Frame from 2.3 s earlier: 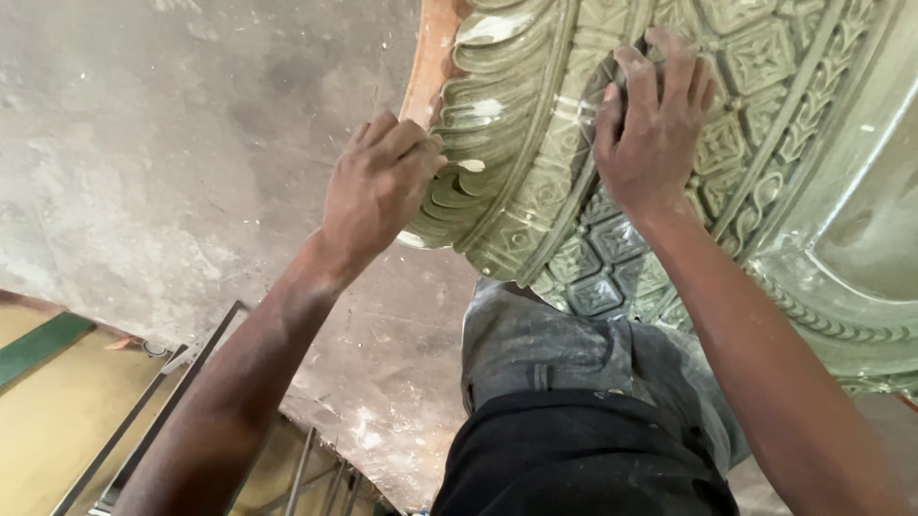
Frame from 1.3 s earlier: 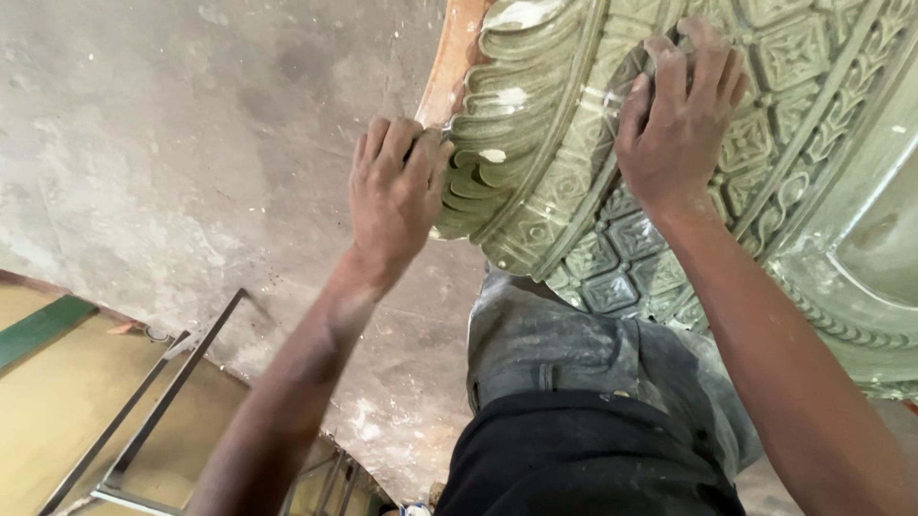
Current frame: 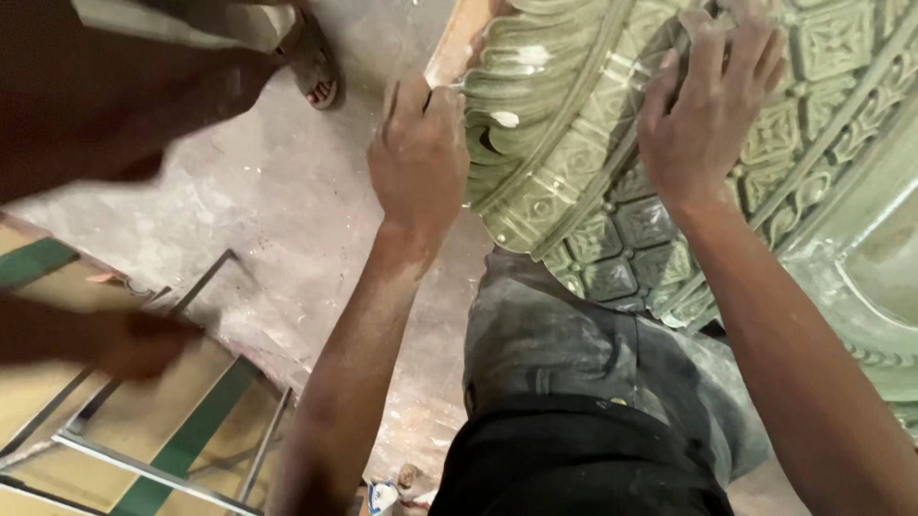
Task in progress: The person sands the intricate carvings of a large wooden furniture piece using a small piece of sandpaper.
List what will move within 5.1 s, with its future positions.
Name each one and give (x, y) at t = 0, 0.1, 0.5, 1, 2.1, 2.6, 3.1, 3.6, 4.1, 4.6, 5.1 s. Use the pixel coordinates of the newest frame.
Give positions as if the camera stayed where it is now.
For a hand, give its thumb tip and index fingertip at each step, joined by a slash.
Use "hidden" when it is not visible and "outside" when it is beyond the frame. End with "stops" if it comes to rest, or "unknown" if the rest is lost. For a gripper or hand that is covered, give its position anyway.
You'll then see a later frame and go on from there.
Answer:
small dark gray folded sandpaper: (429, 99) (431, 104) (426, 122) (471, 115) hidden hidden hidden (525, 107) (513, 107) (483, 109) hidden
left hand: (457, 99)/(445, 107) (458, 116)/(450, 125) (449, 105)/(438, 92) (475, 135)/(477, 118) (447, 129)/(451, 122) (502, 120)/(497, 116) (508, 111)/(506, 105) (525, 119)/(535, 109) (533, 118)/(532, 110) (487, 118)/(492, 115) (476, 111)/(476, 111)
right hand: (682, 66)/(699, 16) (678, 62)/(700, 14) (676, 64)/(688, 19) (679, 67)/(690, 23) (663, 68)/(681, 24) (675, 55)/(693, 17) (679, 59)/(703, 16) (676, 55)/(702, 10) (676, 56)/(697, 19) (676, 64)/(686, 20) (679, 56)/(696, 11)

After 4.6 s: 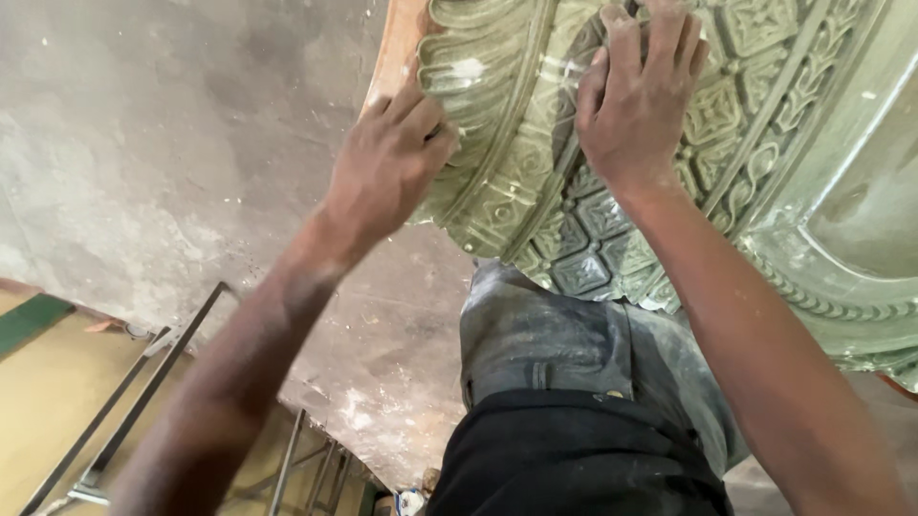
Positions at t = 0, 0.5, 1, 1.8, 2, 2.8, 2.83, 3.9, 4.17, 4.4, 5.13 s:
small dark gray folded sandpaper: (433, 132) hidden hidden hidden (400, 147) (451, 148) (453, 149) (437, 173) (442, 185) (431, 168) (424, 133)
left hand: (438, 139)/(443, 137) (427, 135)/(427, 135) (456, 138)/(438, 139) (417, 147)/(415, 134) (420, 167)/(419, 157) (436, 163)/(440, 162) (441, 164)/(446, 161) (448, 158)/(438, 154) (455, 161)/(446, 160) (437, 140)/(427, 141) (429, 120)/(421, 123)
right hand: (612, 63)/(613, 20) (613, 56)/(620, 12) (613, 50)/(624, 20) (617, 62)/(620, 20) (622, 60)/(625, 22) (625, 52)/(633, 13) (626, 52)/(632, 14) (636, 54)/(649, 6) (628, 47)/outside (636, 48)/(659, 1) (639, 39)/outside

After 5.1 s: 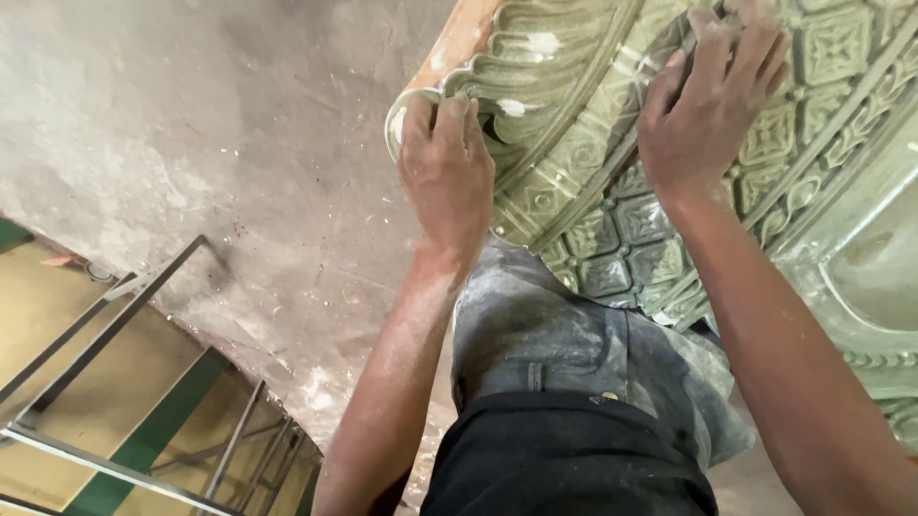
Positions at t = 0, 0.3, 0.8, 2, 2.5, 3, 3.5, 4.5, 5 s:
small dark gray folded sandpaper: (468, 118) (464, 131) (463, 150) hidden (423, 149) (539, 266) (585, 169) (514, 152) (481, 144)
left hand: (475, 105)/(467, 107) (474, 105)/(468, 108) (479, 118)/(469, 115) (481, 82)/(470, 89) (454, 133)/(439, 125) (524, 205)/(542, 196) (497, 161)/(493, 125) (475, 160)/(440, 91) (465, 155)/(430, 91)
right hand: (682, 70)/(700, 26) (685, 71)/(695, 25) (685, 61)/(696, 19) (682, 59)/(693, 14) (688, 63)/(698, 19) (547, 238)/(511, 197) (585, 131)/(567, 112) (552, 161)/(562, 159) (507, 164)/(499, 159)

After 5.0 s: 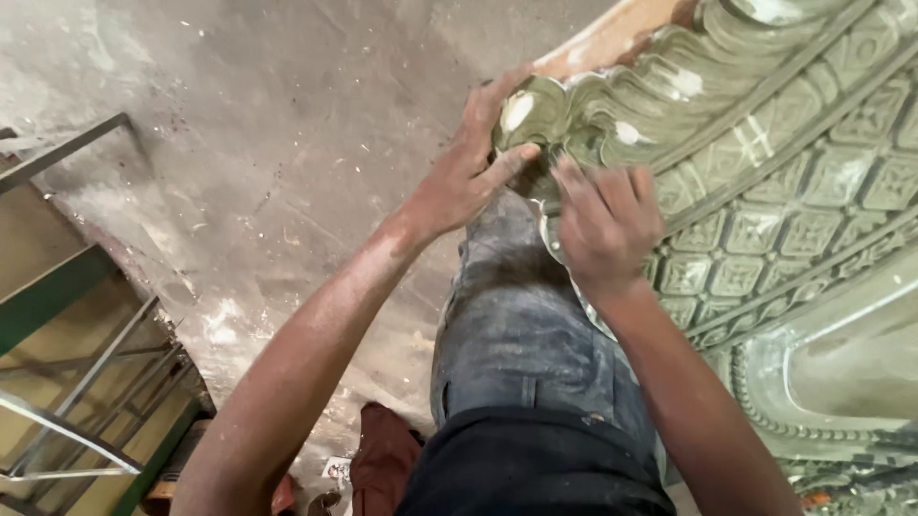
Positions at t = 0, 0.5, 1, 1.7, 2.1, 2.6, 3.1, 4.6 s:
small dark gray folded sandpaper: (555, 155) (569, 190) (567, 221) (584, 202) (573, 189) (578, 194) (516, 149) (662, 132)
left hand: (533, 159)/(522, 76) (530, 165)/(521, 82) (516, 147)/(526, 83) (521, 148)/(528, 80) (514, 145)/(522, 79) (510, 149)/(523, 84) (514, 141)/(528, 73) (701, 142)/(698, 125)
right hand: (572, 185)/(570, 178) (558, 182)/(568, 173) (552, 211)/(545, 198) (565, 186)/(577, 184) (550, 179)/(556, 170) (554, 182)/(567, 165) (531, 144)/(528, 148) (652, 183)/(630, 176)

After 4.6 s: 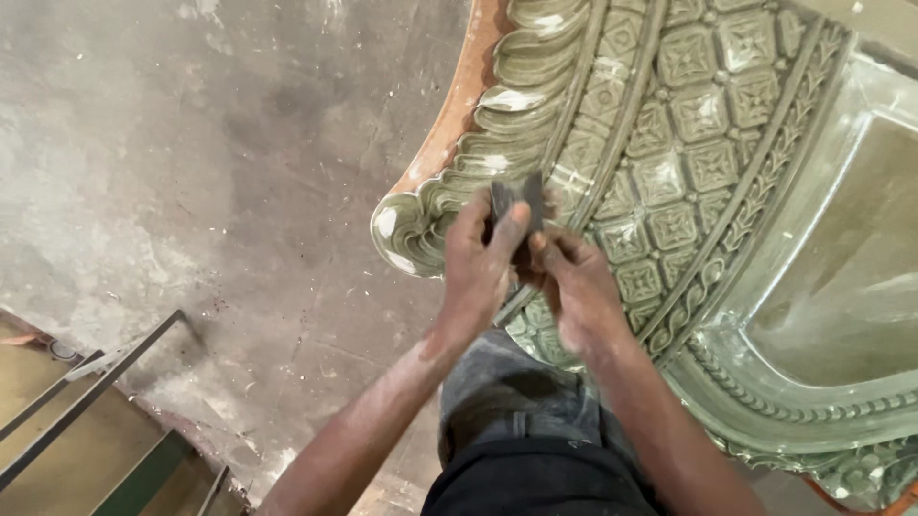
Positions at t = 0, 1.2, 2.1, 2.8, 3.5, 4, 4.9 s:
small dark gray folded sandpaper: (518, 205) outside outside hidden hidden hidden outside
left hand: (523, 209)/(531, 195) outside outside (517, 1)/outside (517, 2)/outside outside (500, 4)/(504, 7)
right hand: (539, 239)/(525, 238) (642, 57)/(656, 16) (644, 72)/(658, 37) (649, 76)/(660, 39) (649, 80)/(661, 44) stops

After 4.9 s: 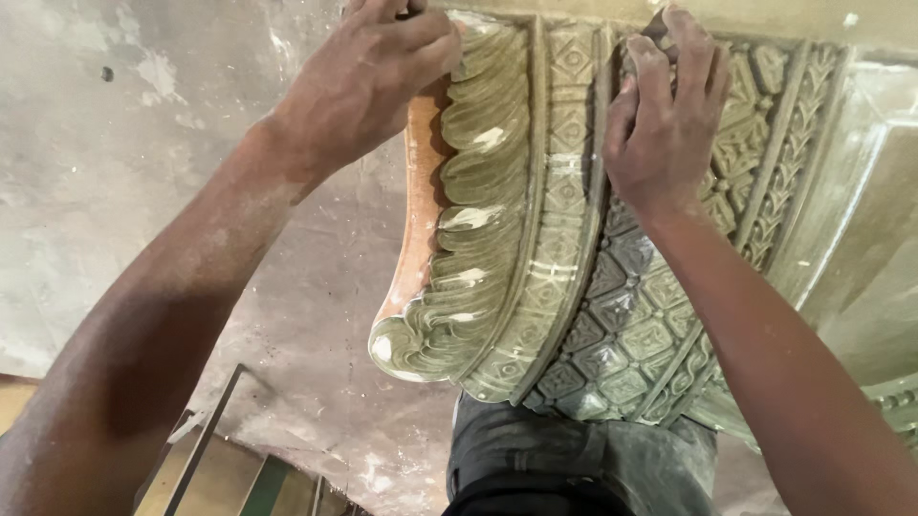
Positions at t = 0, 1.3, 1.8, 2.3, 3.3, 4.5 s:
right hand: (645, 93)/(642, 50) (639, 73)/(641, 40) (642, 84)/(632, 44) (643, 80)/(635, 42) (644, 91)/(637, 49) (641, 100)/(639, 60)

